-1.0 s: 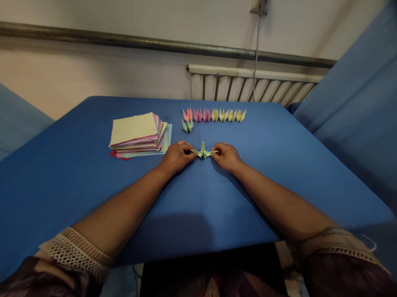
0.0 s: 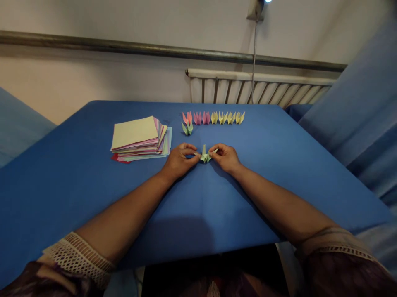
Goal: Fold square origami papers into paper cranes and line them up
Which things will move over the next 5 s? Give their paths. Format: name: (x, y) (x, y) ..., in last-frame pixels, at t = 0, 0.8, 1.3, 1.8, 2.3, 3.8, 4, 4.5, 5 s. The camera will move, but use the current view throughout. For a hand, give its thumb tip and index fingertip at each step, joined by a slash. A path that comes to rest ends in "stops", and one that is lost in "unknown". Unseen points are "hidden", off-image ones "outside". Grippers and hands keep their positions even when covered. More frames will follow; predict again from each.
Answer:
light green paper crane: (205, 157) (202, 166) (201, 165) (206, 153) (206, 156) (205, 156) (205, 156) (205, 156) (204, 159)
left hand: (201, 156)/(200, 157) (202, 158)/(202, 154) (201, 154)/(200, 153) (202, 153)/(201, 149) (202, 155)/(201, 152) (202, 159)/(202, 159) (202, 159)/(203, 159) (202, 159)/(203, 159) (201, 151)/(200, 147)
right hand: (208, 153)/(209, 153) (203, 162)/(204, 162) (204, 164)/(204, 162) (211, 152)/(212, 155) (209, 158)/(210, 159) (208, 158)/(210, 159) (210, 159)/(211, 160) (207, 160)/(208, 159) (208, 159)/(207, 161)

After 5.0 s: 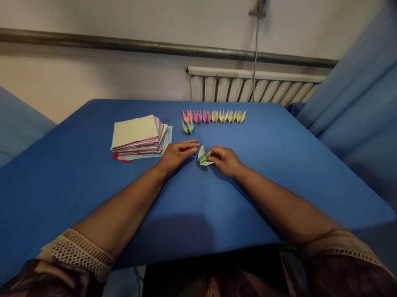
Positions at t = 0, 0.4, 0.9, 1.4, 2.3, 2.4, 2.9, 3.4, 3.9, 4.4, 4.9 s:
left hand: (201, 150)/(201, 146) (202, 153)/(201, 146) (200, 153)/(200, 147) (201, 154)/(202, 148) (202, 153)/(203, 147) (203, 153)/(204, 147) (200, 149)/(202, 145) (204, 154)/(203, 151) (208, 163)/(208, 157) (207, 161)/(208, 158) (206, 161)/(206, 162)
right hand: (208, 159)/(207, 160) (205, 161)/(205, 162) (204, 164)/(203, 165) (204, 163)/(203, 165) (207, 161)/(204, 163) (207, 161)/(204, 163) (208, 161)/(205, 162) (215, 161)/(214, 162) (218, 167)/(216, 160) (214, 164)/(214, 159) (213, 163)/(216, 163)

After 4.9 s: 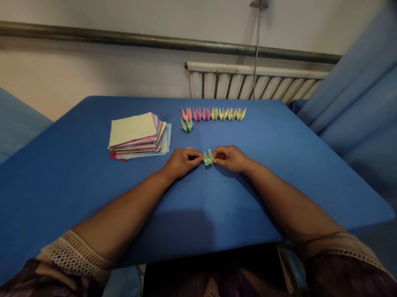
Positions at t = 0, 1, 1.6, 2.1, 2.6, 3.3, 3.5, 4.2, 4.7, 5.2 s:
light green paper crane: (208, 158) (208, 156) (212, 150) (206, 154) (205, 153) (204, 154) (205, 152) (207, 151) (203, 151) (203, 159)
left hand: (205, 159)/(205, 161) (202, 156)/(196, 166) (212, 162)/(199, 168) (206, 161)/(202, 166) (206, 161)/(200, 166) (210, 162)/(197, 170) (205, 160)/(200, 169) (209, 163)/(198, 173) (194, 146)/(197, 146) (201, 154)/(202, 143)
right hand: (213, 162)/(215, 161) (213, 158)/(214, 158) (216, 151)/(218, 152) (209, 157)/(210, 158) (208, 157)/(210, 159) (209, 156)/(210, 158) (208, 157)/(210, 159) (212, 153)/(211, 154) (206, 151)/(206, 152) (205, 157)/(206, 157)

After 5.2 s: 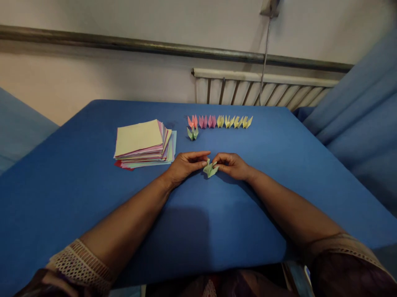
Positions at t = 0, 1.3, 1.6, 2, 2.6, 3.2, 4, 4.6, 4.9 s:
light green paper crane: (210, 170) (208, 145) stops
left hand: (209, 165)/(210, 153) (207, 144)/(206, 143) (205, 145)/(205, 147) (205, 145)/(204, 147) (205, 149)/(206, 151) (203, 149)/(203, 152) (204, 148)/(205, 148) (203, 147)/(203, 149) (200, 141)/(200, 145)
right hand: (213, 168)/(213, 168) (211, 146)/(211, 146) (209, 146)/(211, 148) (212, 148)/(213, 149) (209, 149)/(209, 150) (208, 151)/(210, 148) (210, 149)/(212, 151) (211, 151)/(212, 150) (211, 151)/(211, 146)

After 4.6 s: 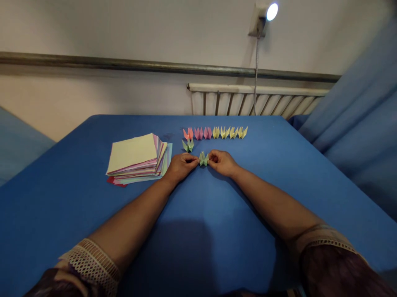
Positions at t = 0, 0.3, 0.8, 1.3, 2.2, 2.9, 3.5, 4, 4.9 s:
light green paper crane: (203, 160) (204, 160) (204, 156) (198, 145) stops
pale yellow-green square paper sheet: (133, 152) (133, 152) (133, 152) (133, 152) (133, 152) (133, 152) (133, 152) (134, 153) (141, 144)
left hand: (200, 160)/(200, 162) (196, 154)/(197, 158) (201, 159)/(195, 171) (205, 166)/(193, 177) (204, 166)/(192, 175) (204, 165)/(198, 175) (156, 156)/(157, 148) (148, 163)/(148, 161) (134, 152)/(138, 151)
right hand: (208, 163)/(209, 162) (208, 163)/(208, 158) (208, 157)/(209, 157) (204, 146)/(203, 145) (203, 147)/(203, 147) (208, 145)/(207, 143) (213, 189)/(208, 186) (213, 190)/(209, 190) (211, 190)/(208, 190)

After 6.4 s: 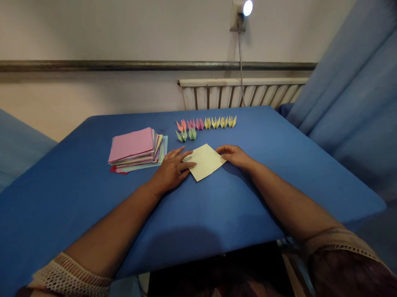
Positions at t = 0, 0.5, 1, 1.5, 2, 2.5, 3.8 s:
left hand: (190, 169)/(196, 166) (194, 174)/(201, 164) (189, 168)/(194, 166) (192, 165)/(190, 167) (189, 162)/(183, 170) (191, 165)/(196, 161) (196, 179)/(192, 168)
right hand: (222, 159)/(216, 153) (221, 162)/(215, 158) (225, 164)/(216, 158) (215, 161)/(218, 162) (218, 159)/(221, 157) (210, 167)/(204, 159) (209, 174)/(209, 169)

